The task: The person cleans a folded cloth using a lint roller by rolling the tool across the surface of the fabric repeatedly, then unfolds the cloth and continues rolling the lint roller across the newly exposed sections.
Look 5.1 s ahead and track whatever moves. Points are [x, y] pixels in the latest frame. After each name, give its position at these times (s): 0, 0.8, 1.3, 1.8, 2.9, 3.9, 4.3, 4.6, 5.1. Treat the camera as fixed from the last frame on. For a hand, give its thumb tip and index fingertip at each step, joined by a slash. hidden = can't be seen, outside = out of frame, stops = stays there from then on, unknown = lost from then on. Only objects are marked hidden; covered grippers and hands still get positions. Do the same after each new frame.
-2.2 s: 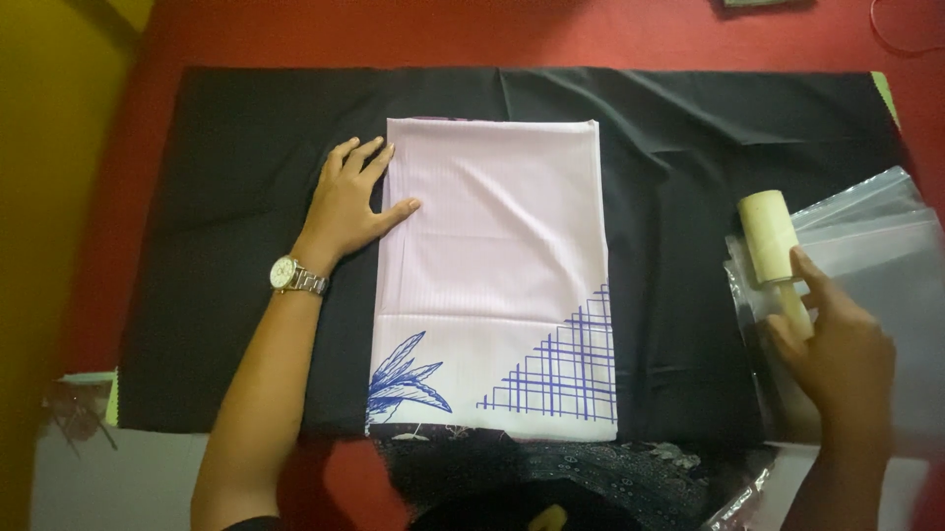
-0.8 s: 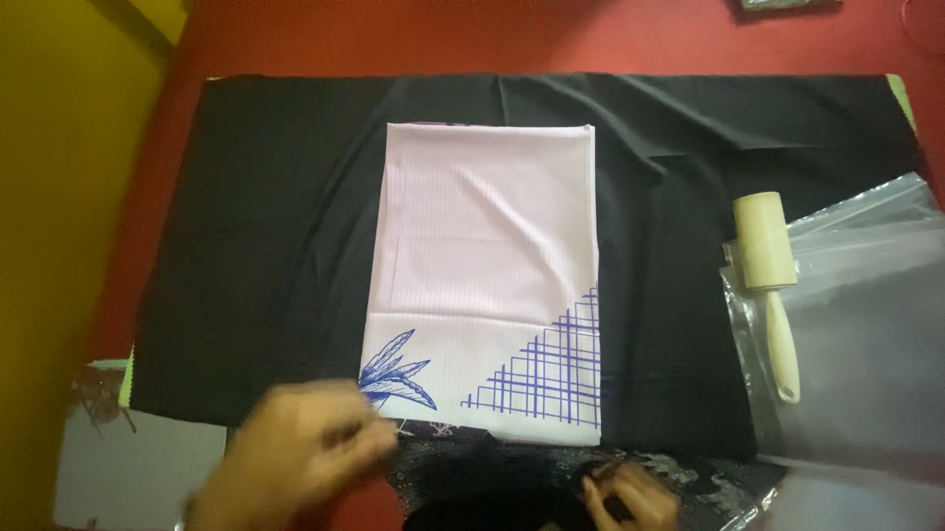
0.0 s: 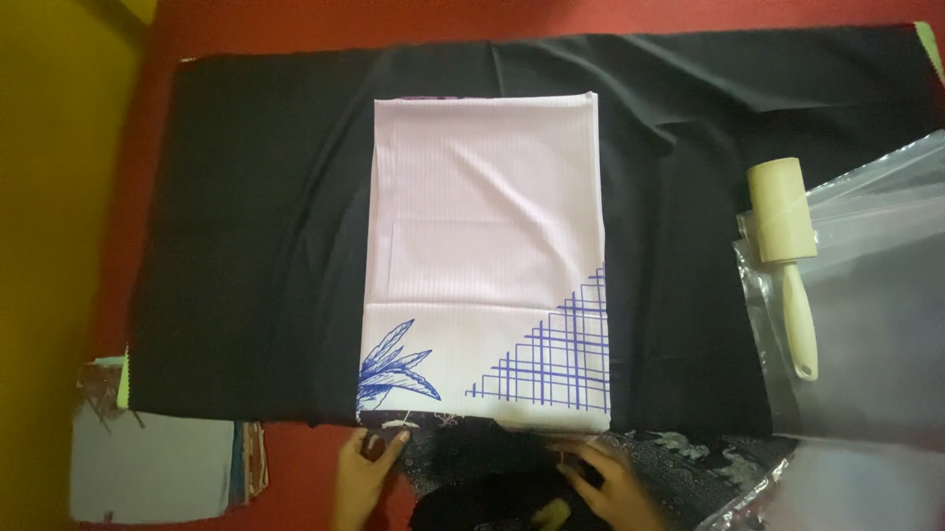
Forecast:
pink and purple patterned cloth: [484, 265] [480, 276] [477, 291] [478, 302] [504, 180] stops
cream lint roller: [786, 240] [786, 240] [786, 240] [786, 240] [786, 240] [786, 240] [714, 172] [525, 177] [556, 85]
left hand: [402, 437]/[385, 449] [385, 444]/[376, 454] [370, 498]/[371, 456] [358, 505]/[341, 465] [410, 105]/[425, 94] [410, 155]/[412, 125] [426, 169]/[422, 124] [439, 181]/[435, 125] [441, 184]/[433, 121]
right hand: [560, 472]/[547, 449] [567, 480]/[549, 461] [619, 495]/[574, 457] [630, 483]/[600, 460] [610, 127]/[595, 111] [798, 280]/[856, 239] [805, 292]/[812, 261] [725, 263]/[711, 246] [716, 164]/[714, 140]

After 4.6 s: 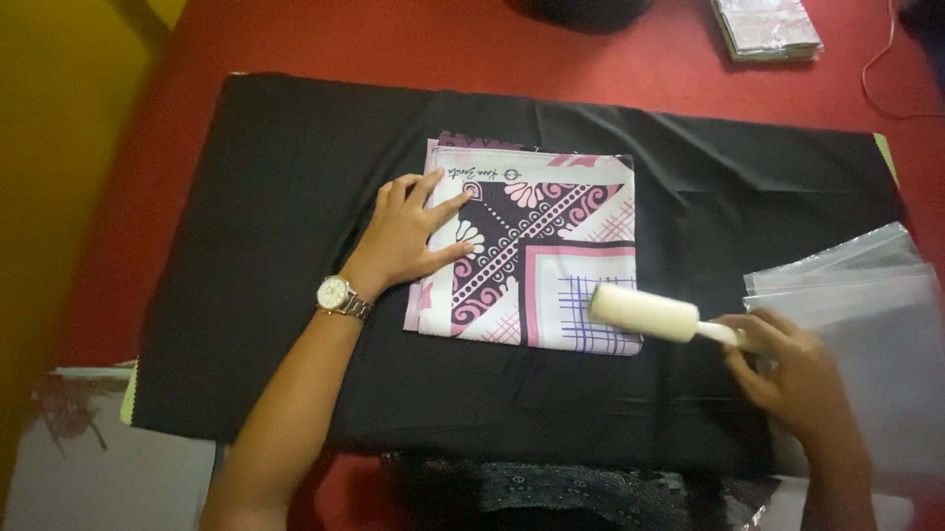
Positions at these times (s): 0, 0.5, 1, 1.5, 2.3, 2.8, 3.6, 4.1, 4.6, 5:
cream lint roller: [667, 319] [670, 224] [679, 180] [658, 348] [781, 323] [779, 261] [767, 256] [752, 261] [757, 240] [584, 234]
stack of clear plastic bags: [864, 342] [864, 342] [864, 342] [864, 342] [857, 341] [865, 341] [873, 324] [869, 323] [870, 318] [836, 322]
left hand: [472, 247]/[470, 193] [472, 250]/[469, 190] [470, 247]/[465, 188] [469, 249]/[464, 192] [468, 250]/[463, 191] [468, 250]/[463, 191] [466, 251]/[461, 191] [466, 254]/[461, 194] [465, 251]/[462, 196] [449, 219]/[456, 197]
right hand: [727, 348]/[714, 331] [718, 258]/[716, 236] [721, 200]/[721, 200] [695, 354]/[690, 363] [751, 388]/[809, 390] [765, 308]/[811, 313] [755, 322]/[815, 271] [749, 329]/[794, 303] [757, 290]/[807, 282] [630, 271]/[634, 244]

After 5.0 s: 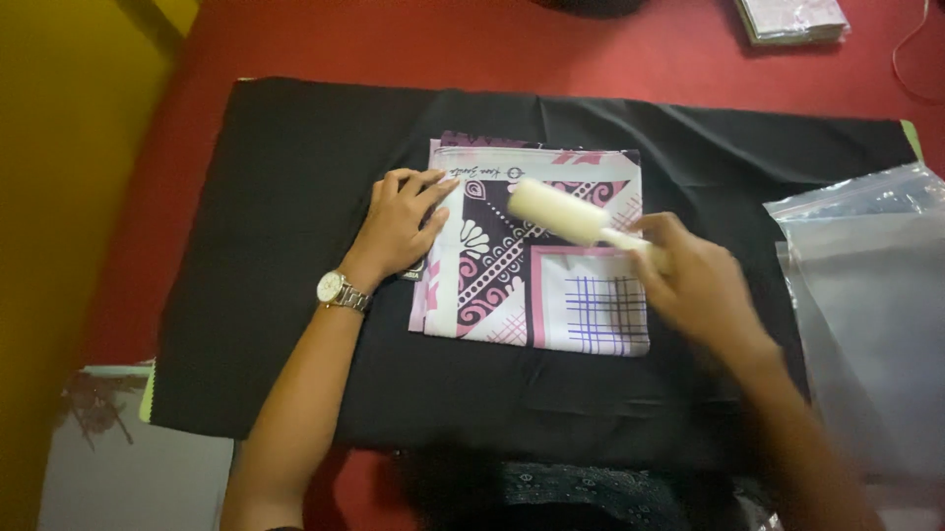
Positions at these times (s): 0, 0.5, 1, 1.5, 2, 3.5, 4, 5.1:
cream lint roller: [582, 223] [501, 273] [522, 275] [595, 164] [662, 159] [558, 202] [538, 121] [503, 148]
left hand: [448, 210]/[455, 188] [444, 213]/[449, 189] [459, 235]/[453, 186] [458, 239]/[455, 182] [454, 240]/[455, 177] [462, 249]/[457, 186] stops
right hand: [633, 259]/[637, 232] [559, 299]/[567, 276] [572, 287]/[580, 266] [637, 197]/[645, 189] [700, 196]/[709, 185] [614, 218]/[617, 202] [574, 132]/[585, 118] [535, 155]/[553, 146]

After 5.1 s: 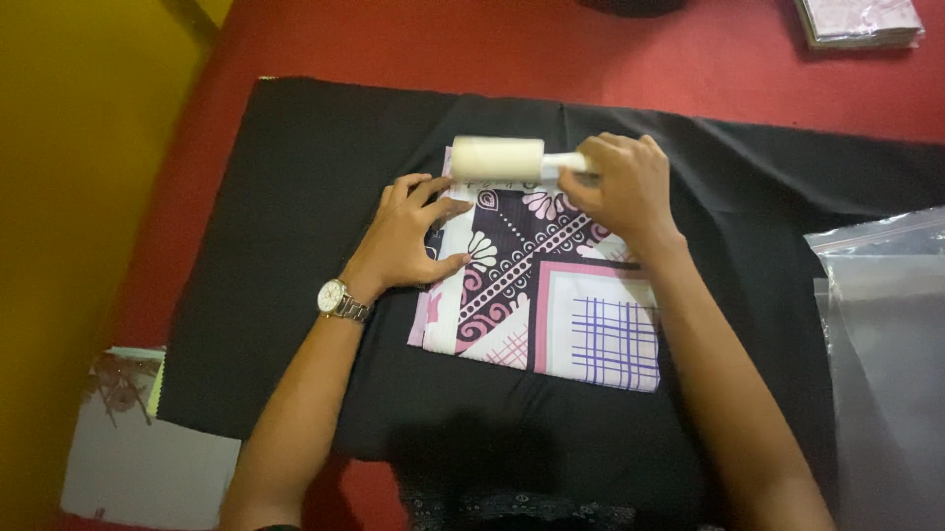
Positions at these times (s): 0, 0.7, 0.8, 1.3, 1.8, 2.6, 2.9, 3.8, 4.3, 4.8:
pink and purple patterned cloth: [542, 268] [542, 268] [542, 268] [542, 268] [542, 268] [542, 268] [538, 284] [545, 279] [553, 271] [634, 251]
cream lint roller: [521, 161] [517, 138] [523, 189] [494, 363] [619, 289] [790, 338] [824, 343] stops
left hand: [468, 263]/[467, 211] [451, 219]/[462, 187] [447, 217]/[463, 201] [456, 215]/[468, 202] [451, 222]/[458, 200] [598, 371]/[610, 323] [635, 376]/[649, 388] [617, 359]/[625, 348] [612, 311]/[623, 317] [484, 298]/[512, 291]
right hand: [557, 168]/[577, 159] [589, 164]/[609, 153] [589, 208]/[602, 194] [566, 349]/[561, 335] [686, 335]/[684, 319] [747, 375]/[781, 346] [733, 372]/[789, 336] [641, 316]/[615, 283] [646, 234]/[637, 220] [780, 186]/[782, 162]

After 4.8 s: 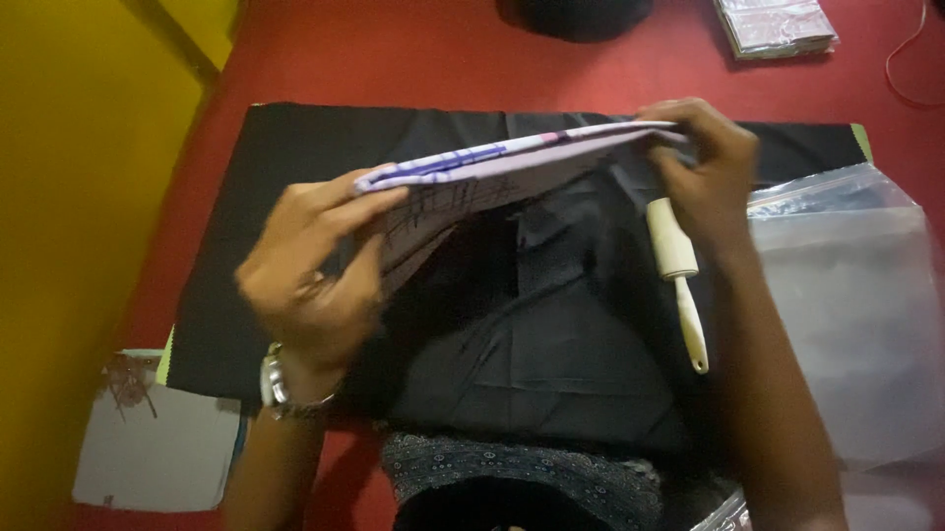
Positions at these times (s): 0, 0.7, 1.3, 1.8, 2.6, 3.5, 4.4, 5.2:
pink and purple patterned cloth: [495, 177] [525, 289] [521, 301] [532, 298] stops
cream lint roller: [676, 265] [676, 265] [661, 247] [642, 216] [647, 212] [568, 210] [475, 297] [495, 352]
left hand: [380, 213]/[389, 197] [429, 219]/[436, 202] [433, 217]/[434, 206] [434, 203]/[438, 200] [445, 215]/[450, 207] [443, 212]/[443, 206] [440, 213]/[439, 206] [437, 207]/[440, 204]
right hand: [647, 145]/[639, 122] [601, 207]/[603, 175] [668, 262]/[694, 224] [679, 290]/[693, 229] [677, 274]/[686, 250] [613, 280]/[615, 256] [539, 343]/[529, 323] [540, 383]/[542, 372]

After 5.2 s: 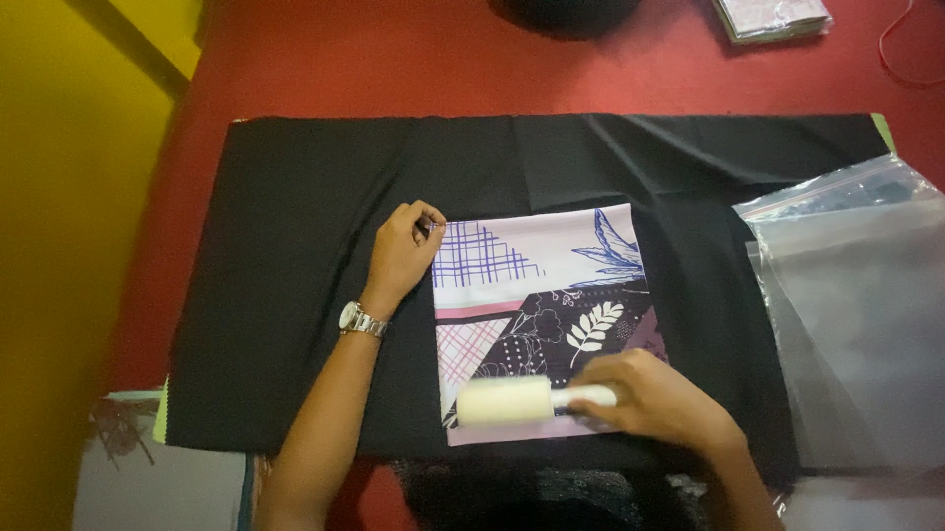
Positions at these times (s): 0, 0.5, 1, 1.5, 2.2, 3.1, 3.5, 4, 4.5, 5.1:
cream lint roller: [530, 398] [510, 374] [504, 391] [583, 427] [673, 304] [610, 255] [638, 254] [650, 213] [619, 268] [641, 225]
left hand: [441, 228]/[443, 225] [440, 228]/[444, 226] [440, 227]/[444, 225] [444, 229]/[446, 224] [444, 233]/[445, 230] [449, 241]/[447, 238] [449, 243]/[448, 240] [449, 245]/[448, 242] stops
right hand: [569, 414]/[569, 400] [556, 393]/[551, 376] [551, 410]/[541, 391] [623, 439]/[613, 420] [710, 346]/[710, 334] [652, 271]/[652, 247] [676, 271]/[683, 259] [681, 242]/[690, 237] [662, 280]/[662, 271] [682, 255]/[687, 248]

